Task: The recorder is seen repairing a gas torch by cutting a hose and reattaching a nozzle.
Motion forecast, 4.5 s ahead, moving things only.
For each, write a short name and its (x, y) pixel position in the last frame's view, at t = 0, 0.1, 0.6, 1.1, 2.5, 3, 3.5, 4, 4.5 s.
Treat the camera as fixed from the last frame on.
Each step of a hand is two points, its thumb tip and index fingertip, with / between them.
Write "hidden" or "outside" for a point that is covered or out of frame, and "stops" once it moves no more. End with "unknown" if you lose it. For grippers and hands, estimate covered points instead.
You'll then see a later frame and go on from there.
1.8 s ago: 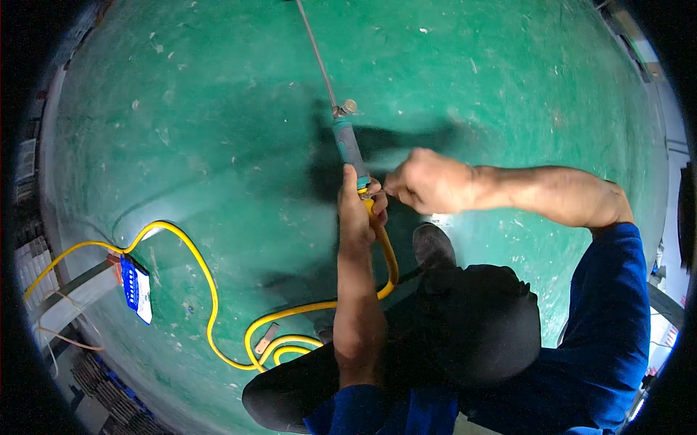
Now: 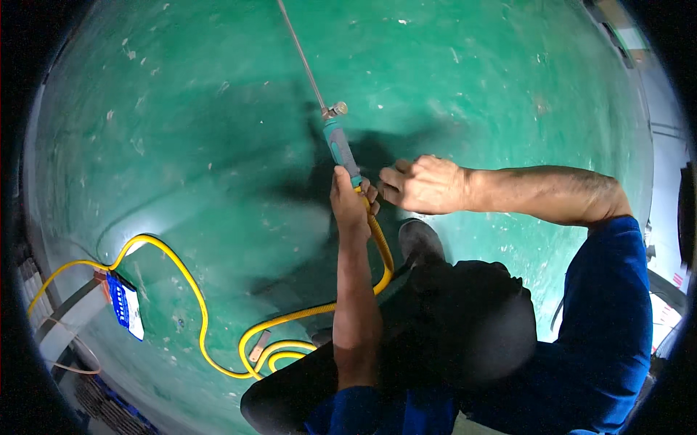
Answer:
left hand: (336, 168)/(356, 171) (341, 165)/(361, 170) (320, 168)/(351, 172) (320, 163)/(354, 170) (324, 163)/(358, 174) stops
right hand: (402, 197)/(390, 188) (400, 203)/(391, 196) (411, 198)/(397, 187) (400, 198)/(393, 192) (412, 205)/(394, 193) (412, 204)/(394, 191) (412, 206)/(402, 195) (407, 207)/(401, 198) (384, 189)/(377, 189)

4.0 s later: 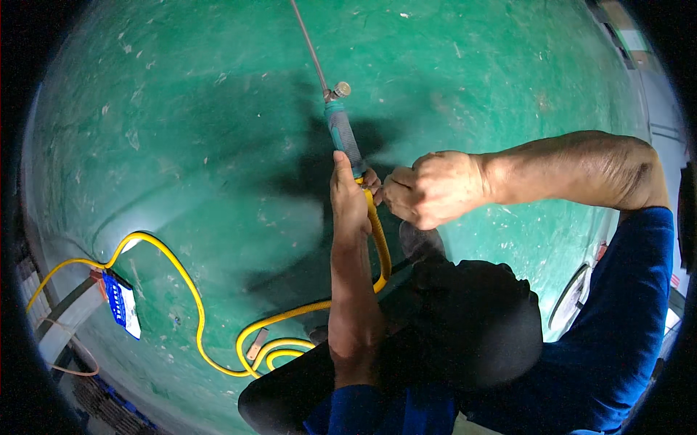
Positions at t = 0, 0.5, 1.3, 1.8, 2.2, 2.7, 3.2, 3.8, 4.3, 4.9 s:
gas torch with grey and teal handle: (340, 127) (338, 133) (340, 129) (348, 133) (353, 131) (342, 137) (343, 137) (347, 140) (352, 138) (357, 134)
small screwdriver: (382, 188) (380, 183) (383, 184) (400, 179) (390, 175) (382, 184) (373, 184) (379, 182) (384, 185) (382, 177)
left hand: (333, 151)/(362, 163) (332, 156)/(356, 171) (333, 152)/(359, 173) (353, 174)/(366, 170) (364, 175)/(378, 168) (352, 180)/(366, 178) (353, 179)/(369, 182) (352, 180)/(368, 184) (358, 178)/(374, 191) (357, 175)/(375, 183)
right hand: (414, 202)/(408, 192) (390, 183)/(382, 183) (392, 186)/(384, 188) (405, 187)/(390, 180) (417, 184)/(403, 173) (385, 184)/(385, 185) (393, 190)/(391, 183) (405, 185)/(383, 177) (397, 187)/(396, 185) (399, 186)/(380, 182)

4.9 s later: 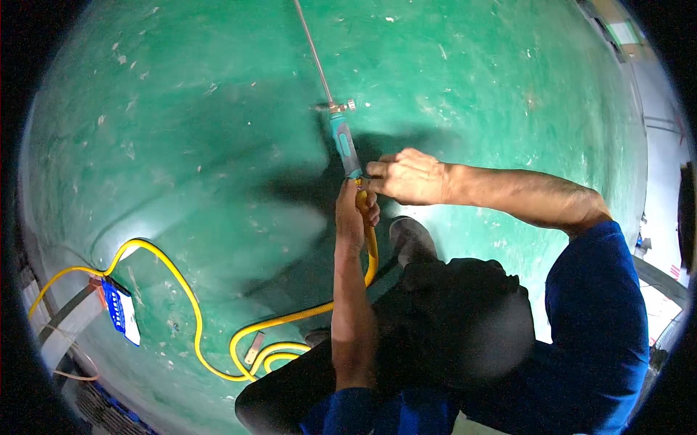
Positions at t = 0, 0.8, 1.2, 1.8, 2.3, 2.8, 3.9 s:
gas torch with grey and teal handle: (343, 139) (318, 128) (329, 121) (335, 122) (327, 124) stops
small screwdriver: (368, 181) (387, 173) (366, 163) (369, 153) (395, 174) (380, 180) (370, 179)
left hand: (345, 180)/(362, 187) (315, 180)/(346, 185) (330, 175)/(363, 188) (339, 174)/(367, 185) (328, 176)/(354, 179) (324, 175)/(350, 183) (328, 173)/(355, 179)
right hand: (385, 189)/(366, 185) (396, 184)/(384, 173) (373, 180)/(369, 183) (367, 173)/(363, 175) (403, 185)/(394, 161) (412, 187)/(378, 171) (412, 187)/(370, 172)

